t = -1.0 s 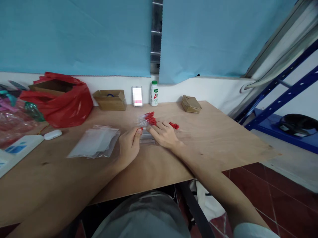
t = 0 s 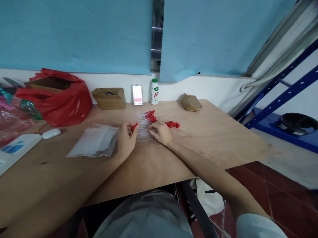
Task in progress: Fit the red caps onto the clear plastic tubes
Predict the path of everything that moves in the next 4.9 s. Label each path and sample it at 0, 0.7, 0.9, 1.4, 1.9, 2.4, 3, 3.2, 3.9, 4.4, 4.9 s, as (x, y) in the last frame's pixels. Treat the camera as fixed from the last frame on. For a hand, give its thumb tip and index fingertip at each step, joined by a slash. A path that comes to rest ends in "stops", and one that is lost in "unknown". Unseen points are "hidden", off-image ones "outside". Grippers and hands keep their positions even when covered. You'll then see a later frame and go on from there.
red cap: (134, 126) (149, 124) (151, 121) hidden hidden hidden hidden hidden hidden hidden hidden
red cap: hidden hidden hidden (177, 118) (177, 119) (172, 117) (163, 114) (160, 117) (150, 126) hidden hidden
left hand: (138, 127)/(134, 125) (146, 124)/(147, 120) (149, 125)/(150, 120) (147, 125)/(151, 126) (145, 125)/(149, 126) (145, 125)/(148, 125) (144, 124)/(146, 121) (147, 125)/(147, 121) (145, 125)/(147, 125) (148, 127)/(146, 135) (94, 101)/(105, 113)
right hand: (148, 130)/(148, 131) (151, 126)/(149, 124) (155, 121)/(154, 121) (177, 118)/(178, 119) (177, 118)/(178, 122) (161, 121)/(160, 117) (163, 116)/(162, 111) (162, 119)/(162, 112) (151, 128)/(152, 127) (154, 131)/(156, 130) (174, 121)/(175, 123)

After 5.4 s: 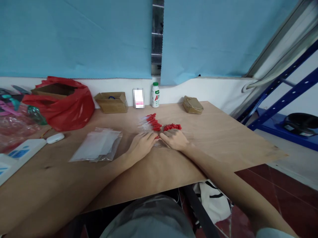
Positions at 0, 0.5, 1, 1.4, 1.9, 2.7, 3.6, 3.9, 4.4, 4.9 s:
left hand: (157, 139)/(157, 139) (158, 140)/(150, 145) (156, 140)/(149, 146) (157, 140)/(152, 146) (154, 139)/(155, 140) (155, 138)/(157, 137) (156, 136)/(157, 138) (156, 136)/(158, 139) (156, 134)/(158, 140) (156, 135)/(156, 136)
right hand: (160, 138)/(163, 138) (162, 139)/(166, 138) (163, 139)/(167, 138) (163, 140)/(166, 138) (159, 139)/(162, 138) (162, 136)/(160, 134) (164, 135)/(161, 134) (165, 135)/(161, 134) (166, 135)/(160, 134) (162, 136)/(161, 135)

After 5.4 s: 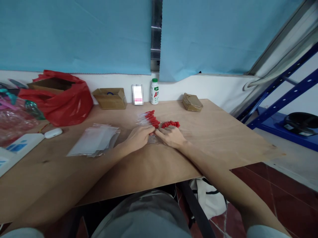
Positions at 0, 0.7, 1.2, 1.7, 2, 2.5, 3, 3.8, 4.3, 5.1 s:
red cap: hidden (146, 134) (147, 134) (148, 134) (146, 132) (146, 133) (146, 134) (138, 126) (133, 124) (149, 126)
clear plastic tube: hidden hidden hidden hidden hidden hidden hidden hidden (146, 133) (143, 126)
left hand: (147, 133)/(152, 137) (147, 134)/(145, 137) (143, 134)/(146, 134) (144, 135)/(147, 136) (145, 133)/(147, 133) (144, 136)/(146, 137) (146, 134)/(146, 136) (139, 126)/(141, 123) (136, 125)/(135, 123) (143, 128)/(143, 125)
right hand: (158, 134)/(157, 133) (153, 133)/(155, 134) (148, 130)/(153, 137) (148, 132)/(154, 138) (149, 130)/(157, 137) (147, 132)/(155, 140) (151, 132)/(159, 139) (153, 123)/(151, 124) (149, 133)/(150, 133) (152, 127)/(151, 126)

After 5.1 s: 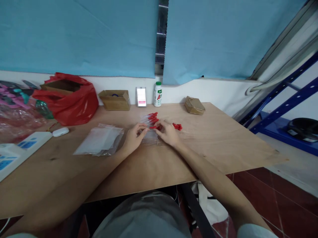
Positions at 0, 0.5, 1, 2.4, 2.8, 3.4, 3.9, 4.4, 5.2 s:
red cap: hidden (180, 121) (179, 124) hidden (155, 127) hidden hidden hidden hidden
left hand: (147, 129)/(147, 127) (142, 128)/(144, 128) (141, 127)/(142, 127) (143, 127)/(144, 120) (148, 131)/(150, 130) (150, 136)/(149, 136) stops
right hand: (155, 128)/(155, 127) (181, 122)/(181, 121) (180, 126)/(178, 123) (160, 126)/(159, 124) (155, 130)/(153, 127) (152, 136)/(154, 135) (155, 138)/(154, 136) (154, 137)/(155, 138) (153, 136)/(154, 135)

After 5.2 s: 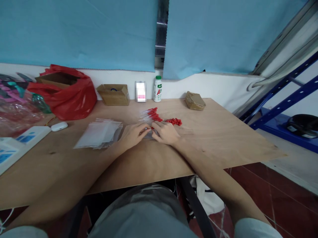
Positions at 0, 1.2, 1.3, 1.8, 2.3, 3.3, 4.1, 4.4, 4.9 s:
right hand: (152, 131)/(153, 130) (153, 131)/(152, 130) (153, 129)/(152, 127) (153, 128)/(154, 129) (154, 131)/(154, 133) (154, 131)/(154, 132) (153, 128)/(152, 130) (152, 128)/(152, 132) (154, 121)/(159, 128)

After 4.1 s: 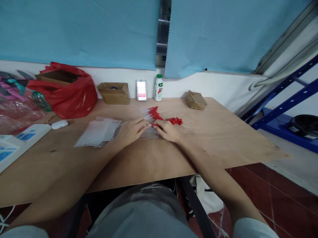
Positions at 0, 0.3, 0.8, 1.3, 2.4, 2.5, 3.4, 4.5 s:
left hand: (148, 127)/(148, 126) (149, 129)/(149, 130) (151, 124)/(149, 129) (146, 121)/(147, 118) (150, 128)/(149, 129) (149, 128)/(149, 129) (149, 130)/(149, 131) (147, 127)/(148, 128)
right hand: (154, 127)/(153, 129) (153, 128)/(153, 131) (155, 120)/(160, 127) (160, 119)/(161, 124) (157, 128)/(153, 128) (155, 128)/(153, 128) (153, 130)/(153, 130) (153, 127)/(151, 128)

